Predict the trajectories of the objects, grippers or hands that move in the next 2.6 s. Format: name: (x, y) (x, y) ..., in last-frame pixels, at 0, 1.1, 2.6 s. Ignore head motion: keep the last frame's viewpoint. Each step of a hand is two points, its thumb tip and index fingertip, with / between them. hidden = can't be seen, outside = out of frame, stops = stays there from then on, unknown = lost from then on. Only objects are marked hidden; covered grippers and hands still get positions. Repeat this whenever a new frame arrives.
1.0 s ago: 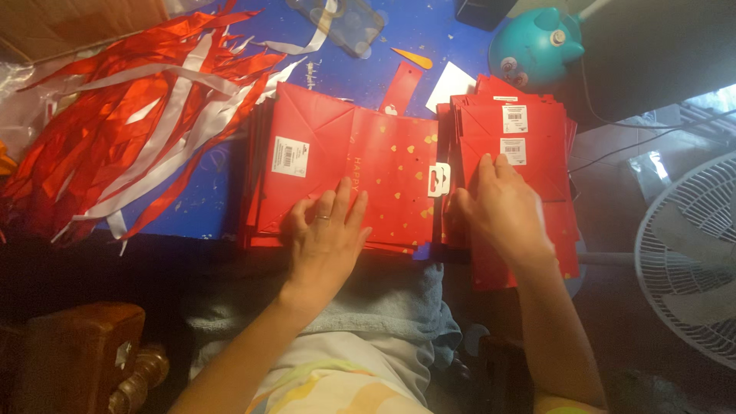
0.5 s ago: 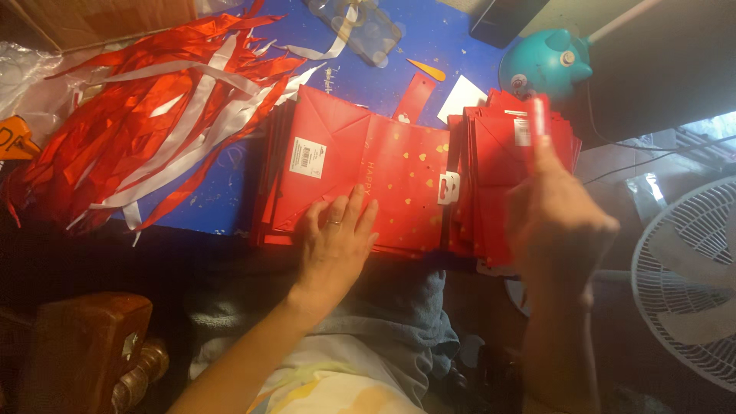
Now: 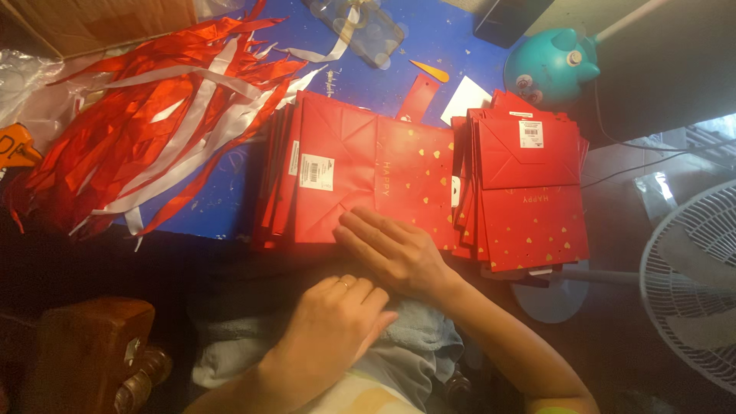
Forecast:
left hand: (389, 319)/(371, 308) (387, 239)/(387, 209) (382, 238)/(380, 220)
right hand: (358, 251)/(342, 227) (586, 50)/(592, 43) (404, 170)/(384, 176)

